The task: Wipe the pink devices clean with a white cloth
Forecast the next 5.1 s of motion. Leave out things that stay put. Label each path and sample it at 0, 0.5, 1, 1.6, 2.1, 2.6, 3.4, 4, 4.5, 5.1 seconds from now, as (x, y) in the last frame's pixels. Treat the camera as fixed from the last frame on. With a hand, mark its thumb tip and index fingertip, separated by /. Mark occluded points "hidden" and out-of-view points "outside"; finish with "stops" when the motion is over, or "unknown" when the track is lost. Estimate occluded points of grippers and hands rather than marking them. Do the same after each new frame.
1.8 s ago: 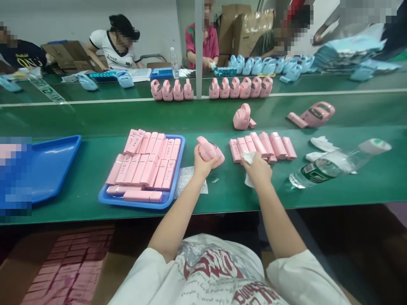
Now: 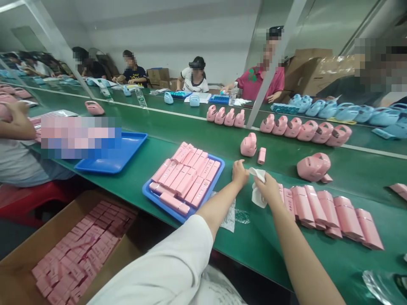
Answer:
white cloth: (258, 186) (256, 198) (254, 193) (261, 202) (268, 197) (268, 203) (283, 188) (291, 187) (275, 186) (276, 190)
pink rectangular microphone: (184, 153) (190, 150) (196, 146) (272, 180) (262, 188) (260, 191) (239, 188) (242, 187) (239, 186) (276, 182)
left hand: (245, 172)/(245, 162) (191, 152)/(186, 147) (193, 155)/(191, 150) (270, 192)/(266, 176) (264, 189)/(268, 191) (258, 185)/(281, 196) (243, 190)/(237, 192) (244, 186)/(246, 184) (238, 194)/(236, 188) (285, 183)/(280, 187)
right hand: (255, 178)/(254, 176) (251, 186)/(250, 189) (256, 182)/(252, 182) (256, 182)/(254, 184) (261, 185)/(258, 185) (258, 185)/(256, 188) (286, 184)/(288, 181) (292, 184)/(292, 183) (279, 182)/(278, 181) (276, 181)/(275, 180)

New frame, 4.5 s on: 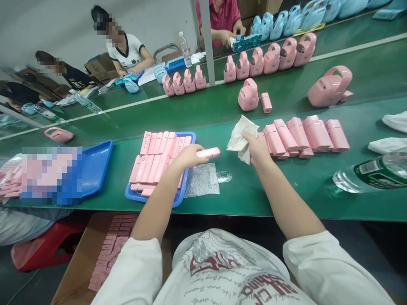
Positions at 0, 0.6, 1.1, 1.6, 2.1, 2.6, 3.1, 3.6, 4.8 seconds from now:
white cloth: (241, 138) (243, 141) (251, 134) (254, 132) (258, 130) (259, 129) (227, 133) (258, 134) (217, 151)
pink rectangular microphone: (208, 153) (226, 136) (220, 141) (230, 142) (226, 137) (223, 133) (217, 153) (219, 140) hidden
left hand: (208, 162)/(206, 157) (226, 135)/(231, 139) (215, 133)/(234, 134) (228, 140)/(236, 137) (222, 165)/(228, 168) (223, 131)/(224, 133) (202, 145)/(231, 143) (191, 138)/(220, 131) unknown
right hand: (242, 133)/(242, 131) (240, 133)/(239, 132) (259, 124)/(254, 126) (258, 123)/(254, 124) (266, 124)/(263, 125) (268, 121)/(262, 122) (221, 150)/(217, 143) (271, 125)/(265, 123) (221, 162)/(210, 150)

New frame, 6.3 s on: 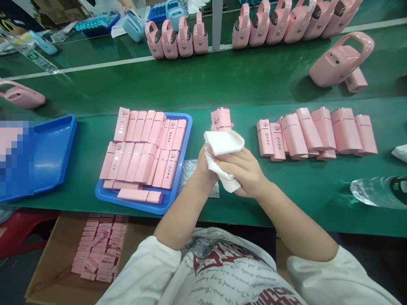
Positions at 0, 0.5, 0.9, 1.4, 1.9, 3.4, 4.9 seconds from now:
white cloth: (223, 152) (232, 150) (232, 169) (236, 167) (266, 144) (252, 156) (238, 179)
pink rectangular microphone: (223, 139) (210, 133) (214, 133) (216, 136) (218, 136) (232, 149) (216, 139)
right hand: (226, 172)/(212, 160) (232, 147)/(223, 140) (226, 151)/(223, 145) (231, 147)/(231, 158) (275, 129)/(260, 121) (243, 151)/(238, 157) (219, 153)/(218, 158)

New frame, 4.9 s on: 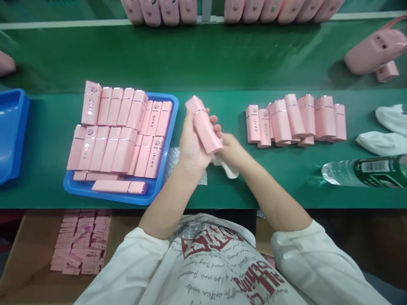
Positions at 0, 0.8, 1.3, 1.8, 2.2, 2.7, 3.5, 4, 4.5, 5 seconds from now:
white cloth: (226, 166) (219, 159) (215, 155) (215, 154) (223, 132) (243, 116) (314, 130) (324, 119) (244, 133) (268, 132)
pink rectangular microphone: (204, 125) (267, 117) (268, 124) stops
pink rectangular microphone: (138, 110) (138, 110) (138, 110) (143, 107) (192, 73) (219, 110) (209, 107) (215, 117) (195, 113) (196, 114)
pink rectangular microphone: (325, 117) (325, 117) (325, 117) (325, 117) (325, 117) (325, 117) (326, 107) (320, 77) (212, 104) (211, 106)
left hand: (192, 107)/(210, 107) (272, 122)/(267, 104) (202, 117)/(192, 102) (152, 121)/(145, 116) (215, 93)/(198, 85) (234, 104)/(223, 114) (223, 102)/(218, 107) (245, 117)/(230, 112) (217, 103)/(214, 97) (196, 88)/(211, 93)

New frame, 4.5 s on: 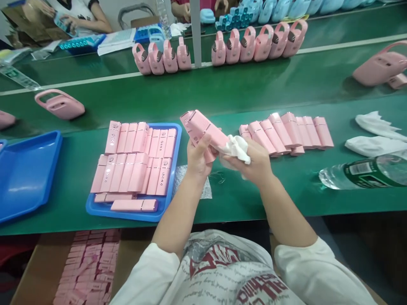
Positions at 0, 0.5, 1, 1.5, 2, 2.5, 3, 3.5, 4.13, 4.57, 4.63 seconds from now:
white cloth: (237, 150) (257, 148) (235, 158) (232, 158) (241, 149) (250, 145) hidden outside outside outside outside
pink rectangular microphone: (196, 138) (197, 138) (199, 138) (196, 135) (188, 126) (190, 123) (187, 124) (187, 128) stops
clear water bottle with green label: (368, 173) (368, 173) (368, 173) (368, 173) (368, 173) (368, 173) (368, 173) (379, 161) outside outside outside
left hand: (210, 132)/(209, 126) (196, 123)/(207, 122) (204, 128)/(213, 127) (210, 128)/(217, 131) (195, 121)/(208, 132) (203, 125)/(210, 129) (203, 124)/(205, 123) (202, 124)/(201, 122) (201, 126)/(201, 125) stops
right hand: (228, 155)/(231, 156) (257, 136)/(254, 132) (241, 150)/(228, 142) (230, 153)/(227, 141) (246, 140)/(244, 137) (264, 136)/(246, 137) unknown

